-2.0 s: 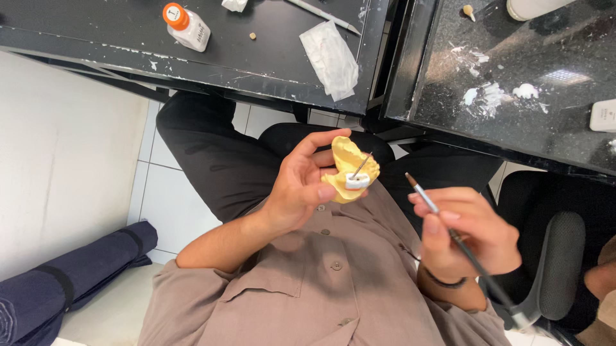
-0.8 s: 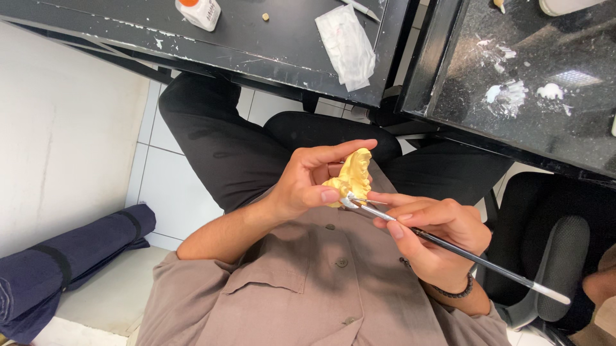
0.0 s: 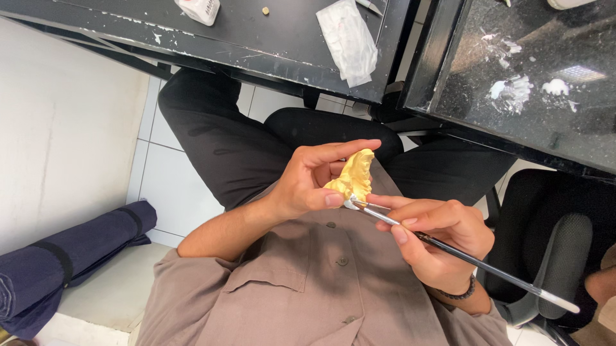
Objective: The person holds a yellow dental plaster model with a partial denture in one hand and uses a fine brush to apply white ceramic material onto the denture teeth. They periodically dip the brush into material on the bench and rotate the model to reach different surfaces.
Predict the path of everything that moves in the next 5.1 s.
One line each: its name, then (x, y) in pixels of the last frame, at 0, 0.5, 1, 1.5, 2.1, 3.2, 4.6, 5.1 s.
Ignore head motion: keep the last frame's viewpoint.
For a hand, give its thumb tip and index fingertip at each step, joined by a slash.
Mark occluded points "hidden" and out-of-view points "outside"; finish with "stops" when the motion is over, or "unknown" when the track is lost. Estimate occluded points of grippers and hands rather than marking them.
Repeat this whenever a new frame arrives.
yellow dental plaster model with white denture teeth: (354, 179) (353, 179) (354, 179) (353, 177) (362, 174) (365, 175) (366, 180) (366, 181)
fine brush with black handle: (462, 256) (461, 256) (463, 257) (459, 262) (429, 262) (429, 264) (429, 267) (432, 275)
left hand: (341, 199)/(373, 143) (340, 200)/(372, 143) (343, 200)/(375, 142) (324, 195)/(362, 131) (337, 187)/(357, 136) (352, 205)/(344, 139) (351, 208)/(346, 143) (351, 210)/(347, 146)
right hand: (399, 222)/(408, 222) (400, 222)/(409, 223) (404, 224)/(413, 224) (407, 232)/(423, 225) (398, 219)/(423, 221) (396, 222)/(414, 225) (393, 227)/(415, 226) (396, 232)/(418, 233)

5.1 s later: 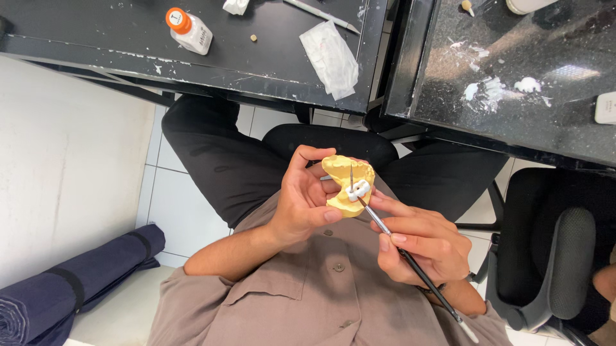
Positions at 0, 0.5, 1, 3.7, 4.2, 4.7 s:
yellow dental plaster model with white denture teeth: (350, 184) (350, 188) (351, 209) (242, 174) (199, 159) (175, 168)
fine brush with black handle: (416, 267) (416, 276) (422, 308) hidden hidden (320, 87)
left hand: (337, 211)/(331, 152) (335, 216)/(330, 154) (341, 243)/(329, 169) (224, 195)/(228, 148) (180, 180)/(184, 139) (155, 190)/(160, 147)
right hand: (381, 229)/(399, 228) (379, 235)/(398, 234) (386, 260)/(404, 263) unknown

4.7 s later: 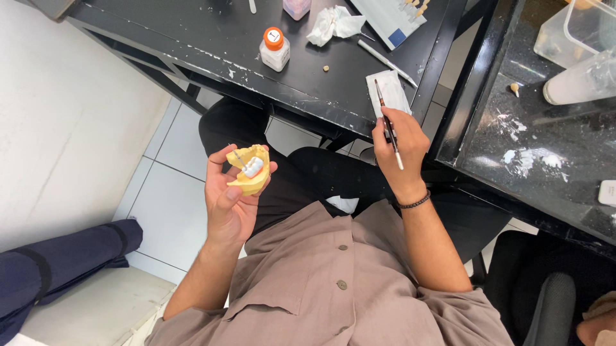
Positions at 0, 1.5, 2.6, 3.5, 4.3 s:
yellow dental plaster model with white denture teeth: (250, 169) (388, 212) (386, 215) stops
fine brush with black handle: (389, 125) (498, 277) (495, 282) stops
left hand: (236, 186)/(234, 146) (370, 251)/(386, 176) (370, 249)/(394, 187) (370, 250)/(390, 185) (368, 249)/(383, 181)
right hand: (380, 119)/(384, 110) (434, 254)/(450, 254) (422, 248)/(436, 253) stops

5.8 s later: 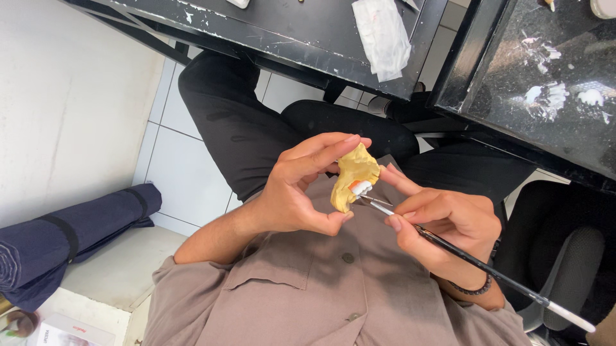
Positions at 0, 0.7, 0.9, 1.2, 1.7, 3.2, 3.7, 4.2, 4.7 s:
yellow dental plaster model with white denture teeth: (355, 177) (355, 174) (357, 175) (355, 173) (354, 180) (354, 187) (350, 191) (351, 191) (357, 181)
fine brush with black handle: (474, 261) (475, 257) (469, 254) (473, 253) (473, 235) (473, 244) (461, 242) (467, 245) (468, 245)
left hand: (345, 214)/(357, 143) (341, 211)/(351, 128) (338, 200)/(352, 131) (340, 190)/(352, 136) (345, 186)/(364, 148) (342, 193)/(365, 155) (343, 182)/(366, 163) (344, 185)/(368, 163) (332, 181)/(361, 147)
right hand: (397, 212)/(409, 222) (411, 214)/(423, 221) (413, 210)/(424, 216) (414, 205)/(426, 207) (408, 204)/(418, 207) (412, 214)/(422, 214) (397, 218)/(405, 213) (400, 218)/(408, 216) (416, 213)/(428, 211)

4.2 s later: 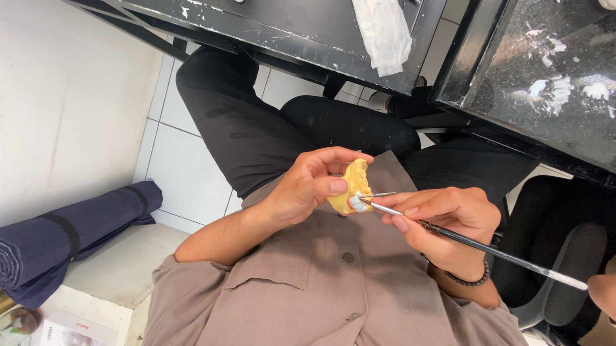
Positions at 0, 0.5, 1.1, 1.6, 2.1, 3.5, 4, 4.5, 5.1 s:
yellow dental plaster model with white denture teeth: (351, 188) (356, 178) (353, 174) (353, 168) (364, 164) (363, 163) (378, 162) stops
fine brush with black handle: (469, 242) (470, 243) (467, 257) (611, 140) outside outside (505, 249) (457, 235) (456, 237)
left hand: (344, 182)/(368, 159) (331, 178)/(361, 143) (354, 222)/(323, 144) (330, 184)/(347, 134) (345, 178)/(360, 133) (344, 176)/(356, 130) (361, 177)/(365, 132) (364, 185)/(356, 133) (364, 186)/(356, 134)
right hand: (400, 215)/(409, 214) (417, 210)/(429, 208) (423, 225)/(442, 219) (593, 134)/(603, 121) outside outside (464, 215)/(481, 212) (413, 200)/(434, 198) (411, 200)/(429, 199)

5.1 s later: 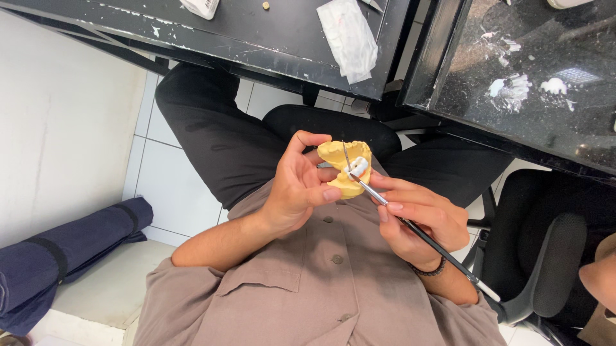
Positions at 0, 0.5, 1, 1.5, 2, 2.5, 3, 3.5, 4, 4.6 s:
fine brush with black handle: (423, 235) (424, 239) (425, 244) (425, 249) (441, 253) (441, 256) (441, 259) (434, 252) (425, 251) (471, 256)
left hand: (335, 191)/(327, 140) (336, 192)/(328, 140) (338, 195)/(327, 141) (338, 199)/(326, 140) (343, 210)/(326, 139) (349, 218)/(324, 146) (349, 217)/(326, 144) (340, 200)/(333, 142) (341, 199)/(331, 141) (348, 219)/(328, 145)
right hand: (380, 202)/(395, 200) (380, 205)/(398, 203) (381, 212)/(397, 207) (380, 214)/(396, 211) (390, 219)/(410, 217) (389, 224)/(409, 220) (388, 222)/(410, 219) (392, 221)/(413, 218) (380, 213)/(400, 211) (412, 220)/(430, 218)

